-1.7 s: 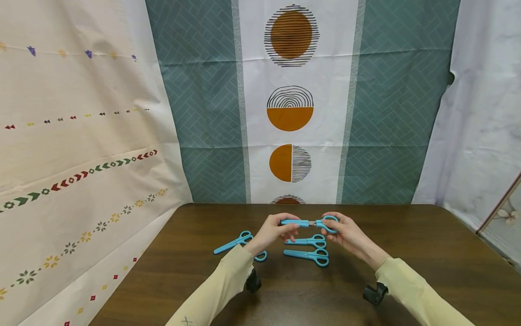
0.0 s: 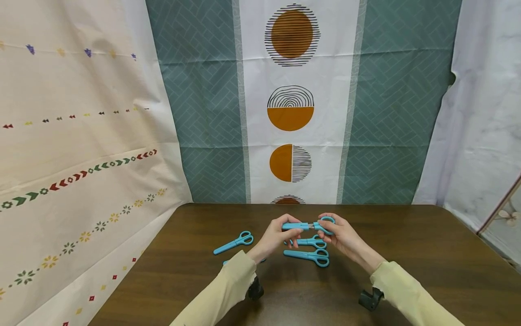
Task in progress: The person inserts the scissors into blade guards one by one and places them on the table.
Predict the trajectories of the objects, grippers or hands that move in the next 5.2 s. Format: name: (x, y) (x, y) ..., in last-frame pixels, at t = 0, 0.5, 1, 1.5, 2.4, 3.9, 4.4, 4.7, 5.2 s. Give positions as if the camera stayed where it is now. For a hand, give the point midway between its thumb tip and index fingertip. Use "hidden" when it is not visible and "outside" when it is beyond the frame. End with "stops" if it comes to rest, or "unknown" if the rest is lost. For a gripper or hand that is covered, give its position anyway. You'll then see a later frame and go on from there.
blue-handled scissors: (317, 225) (316, 225) (315, 225) (314, 226) (313, 234) (320, 269) (322, 273) stops
blue blade guard: (296, 226) (296, 225) (296, 225) (297, 227) (295, 235) (306, 269) (309, 273) stops
left hand: (299, 229) (300, 229) (300, 229) (300, 229) (301, 236) (307, 274) (308, 278) stops
right hand: (317, 220) (316, 219) (315, 219) (313, 220) (312, 233) (323, 271) (324, 276) stops

